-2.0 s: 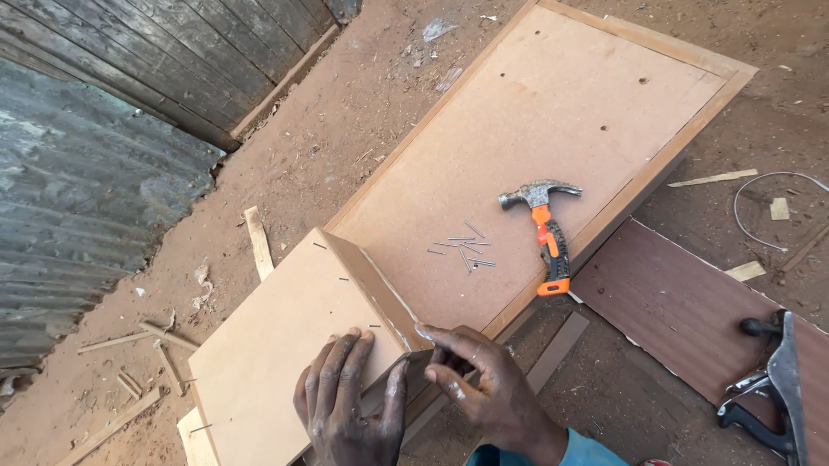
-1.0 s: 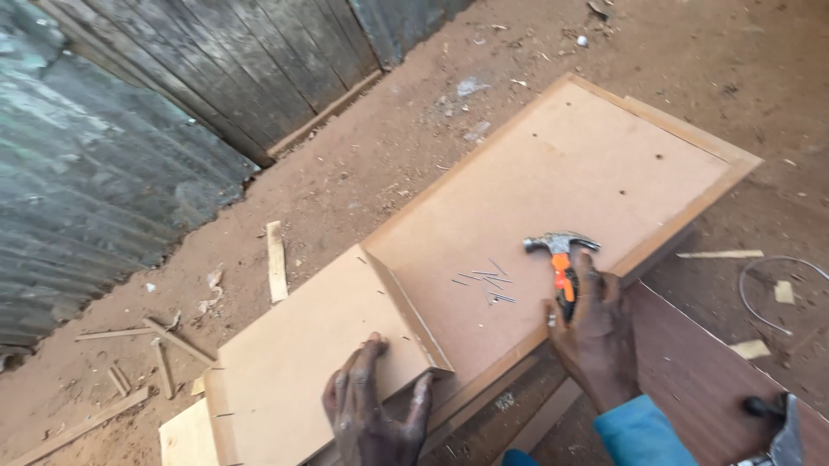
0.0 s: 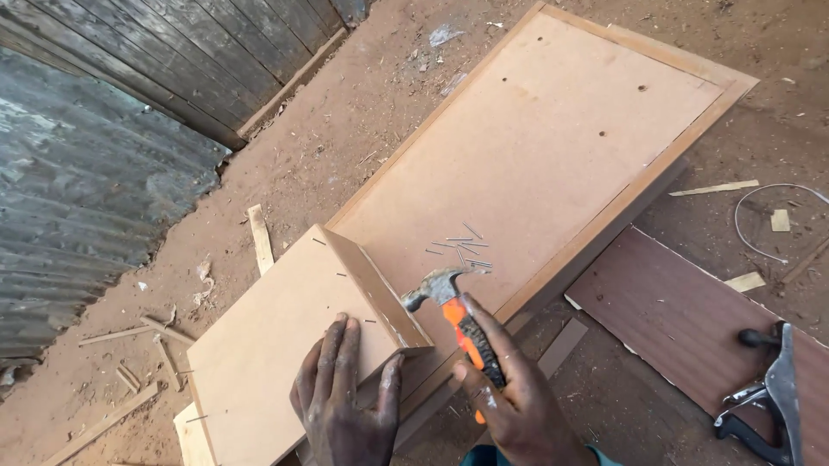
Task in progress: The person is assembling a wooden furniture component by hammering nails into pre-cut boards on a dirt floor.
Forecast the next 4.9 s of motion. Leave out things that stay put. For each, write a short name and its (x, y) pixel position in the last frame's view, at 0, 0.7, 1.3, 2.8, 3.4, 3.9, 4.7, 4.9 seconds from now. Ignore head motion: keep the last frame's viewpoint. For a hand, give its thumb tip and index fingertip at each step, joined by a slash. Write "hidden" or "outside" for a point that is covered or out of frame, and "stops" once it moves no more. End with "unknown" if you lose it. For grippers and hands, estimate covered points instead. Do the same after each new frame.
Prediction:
claw hammer with orange and black handle: (461, 324) (433, 343) (339, 360) (413, 302) (402, 329) (426, 293) (495, 309) (497, 306)
wide open-sided wooden box with nailed panel: (298, 347) (285, 369) (292, 364) (294, 362) (296, 360) (291, 369) (309, 346) (317, 340)
left hand: (394, 355)/(353, 322) (393, 360)/(327, 324) (382, 370)/(334, 336) (384, 360)/(308, 334) (382, 359)/(308, 334) (368, 382)/(305, 344) outside outside
right hand: (460, 363)/(464, 293) (448, 389)/(447, 309) (393, 384)/(349, 332) (454, 333)/(439, 279) (435, 366)/(418, 319) (443, 323)/(438, 269) (506, 331)/(512, 294) (511, 339)/(516, 294)

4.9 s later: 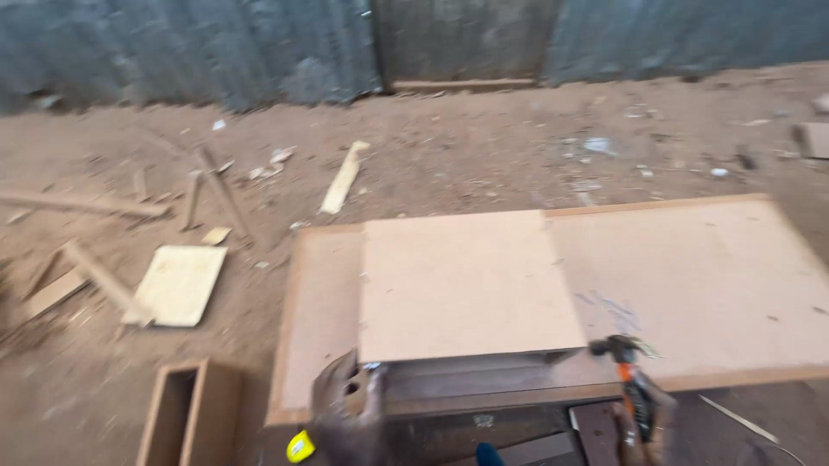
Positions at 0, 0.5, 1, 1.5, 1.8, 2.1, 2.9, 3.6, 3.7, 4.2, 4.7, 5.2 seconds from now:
claw hammer with orange and black handle: (627, 377) (630, 378) (623, 385) (636, 395) (623, 391) (616, 384) (617, 381) (592, 298) (592, 297) (610, 273) (572, 223) (662, 164)
wide open-sided wooden box with nailed panel: (466, 291) (429, 291) (501, 297) (475, 303) (479, 303) (495, 297) (490, 290) (484, 290) (484, 289) (468, 292) (456, 296) (452, 294)
left hand: (378, 370)/(354, 352) (340, 348)/(328, 323) (556, 210)/(542, 212) (539, 239)/(527, 230) (541, 236)/(533, 231) (563, 232)/(547, 230) (547, 212)/(541, 231) (546, 212)/(537, 231) (546, 212)/(538, 232) (541, 214)/(537, 230) (532, 216)/(528, 228) (528, 218)/(522, 230)
right hand: (616, 409)/(642, 379) (621, 402)/(639, 374) (613, 414)/(630, 380) (623, 424)/(643, 384) (612, 426)/(634, 382) (605, 416)/(623, 380) (610, 409)/(622, 375) (589, 305)/(582, 290) (588, 307)/(583, 291) (603, 294)/(603, 265) (578, 250)/(579, 214) (660, 225)/(686, 173)

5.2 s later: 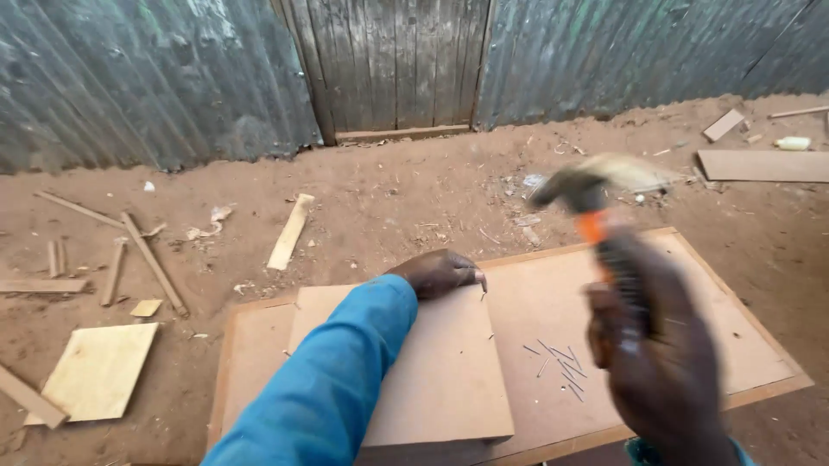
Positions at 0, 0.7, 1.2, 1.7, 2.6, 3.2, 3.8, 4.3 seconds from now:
claw hammer with orange and black handle: (598, 239) (563, 259) (515, 306) (553, 291) (537, 364) (551, 352) (628, 353) (627, 352)
wide open-sided wooden box with nailed panel: (414, 369) (424, 367) (415, 369) (419, 358) (407, 384) (415, 369) (436, 370) (436, 361)
left hand: (482, 279)/(478, 290) (487, 275)/(486, 287) (489, 275)/(486, 288) (487, 273)/(484, 286) (486, 275)/(473, 286) (489, 274)/(490, 289) (503, 282)/(494, 298) (559, 463)/(531, 434)
right hand: (607, 300)/(621, 248) (572, 307)/(566, 264) (590, 332)/(577, 334) (552, 337)/(553, 297) (558, 393)/(564, 345) (541, 392)/(548, 358) (626, 374)/(634, 346) (624, 378)/(636, 348)

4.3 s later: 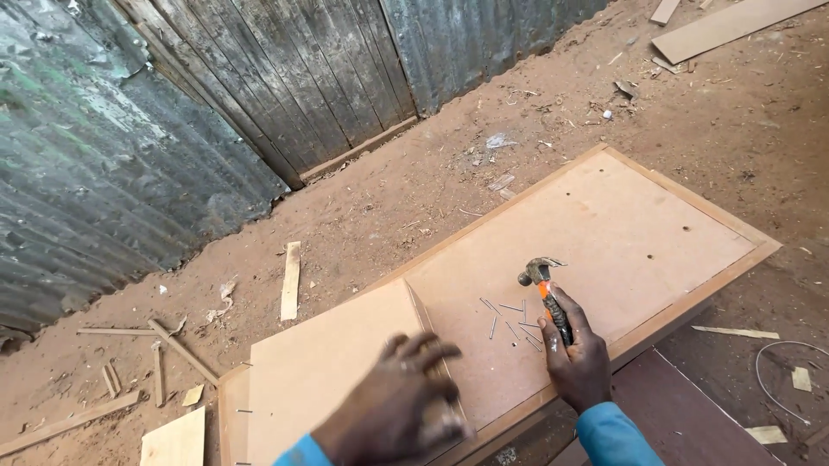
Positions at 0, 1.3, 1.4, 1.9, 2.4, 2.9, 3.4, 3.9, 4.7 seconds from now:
claw hammer with orange and black handle: (547, 295) (564, 295) stops
wide open-sided wooden box with nailed panel: (334, 378) (343, 399) (334, 403) (308, 383) (231, 418) (313, 379) (293, 385) (273, 399) (290, 394)
left hand: (467, 432)/(451, 410) outside outside outside/(293, 465) (337, 459)/(270, 436) (327, 450)/(262, 423) (322, 455)/(262, 421) (313, 452)/(255, 425) (327, 451)/(271, 422)
right hand: (545, 323)/(553, 289) (486, 392)/(495, 377) (476, 407)/(486, 383) (462, 352)/(475, 314) unknown

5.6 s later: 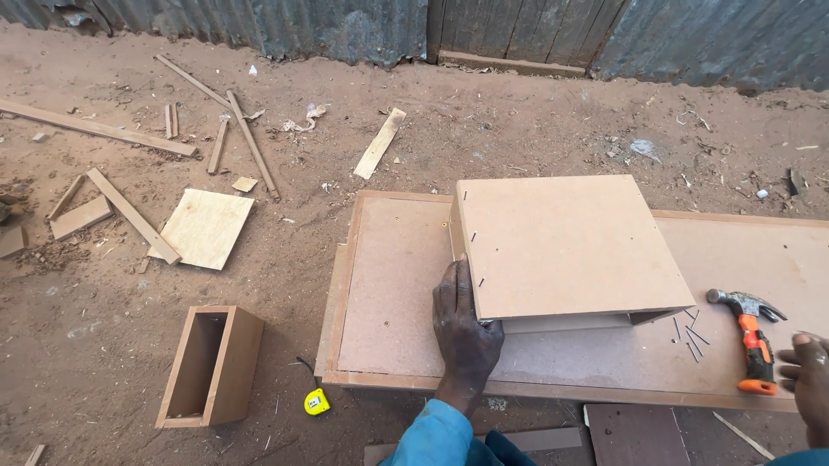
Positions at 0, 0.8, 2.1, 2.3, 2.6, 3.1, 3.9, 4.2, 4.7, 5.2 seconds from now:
claw hammer with orange and black handle: (751, 333) (816, 286) (569, 285) (583, 285) (591, 258) (588, 261) (583, 260) (542, 283) (783, 306) (514, 294)
right hand: (790, 332)/(784, 336) (782, 284)/(769, 306) (575, 337)/(588, 278) (587, 335)/(596, 279) (602, 281)/(589, 252) (598, 280)/(588, 247) (596, 297)/(587, 242) (557, 334)/(552, 271) (657, 381)/(659, 353) (541, 338)/(540, 281)

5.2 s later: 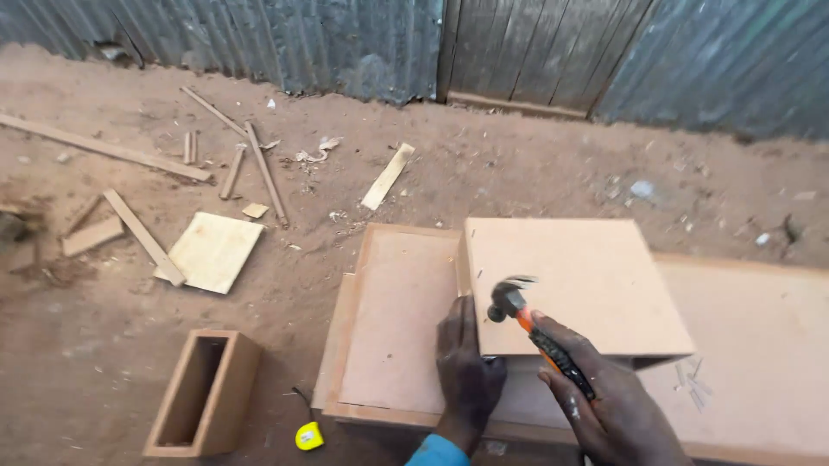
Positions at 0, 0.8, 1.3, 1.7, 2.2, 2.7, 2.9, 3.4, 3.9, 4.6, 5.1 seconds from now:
claw hammer with orange and black handle: (532, 329) (612, 361) (601, 244) (596, 246) (599, 247) (620, 260) (628, 268) (624, 262) (637, 273) (604, 269) (603, 259)
left hand: (495, 351)/(477, 295) (492, 346)/(472, 294) (500, 350)/(464, 302) (426, 310)/(436, 290) (391, 298)/(404, 293) (519, 458)/(508, 403) outside/(569, 421) outside outside (453, 247)/(465, 235) (472, 232)/(484, 226)
right hand: (558, 374)/(557, 317) (559, 384)/(566, 330) (591, 278)/(607, 238) (594, 267)/(608, 241) (596, 265)/(605, 252) (615, 273)/(626, 252) (623, 278)/(632, 252) (621, 279)/(619, 248) (624, 276)/(633, 257) (606, 290)/(610, 260) (609, 280)/(612, 252)

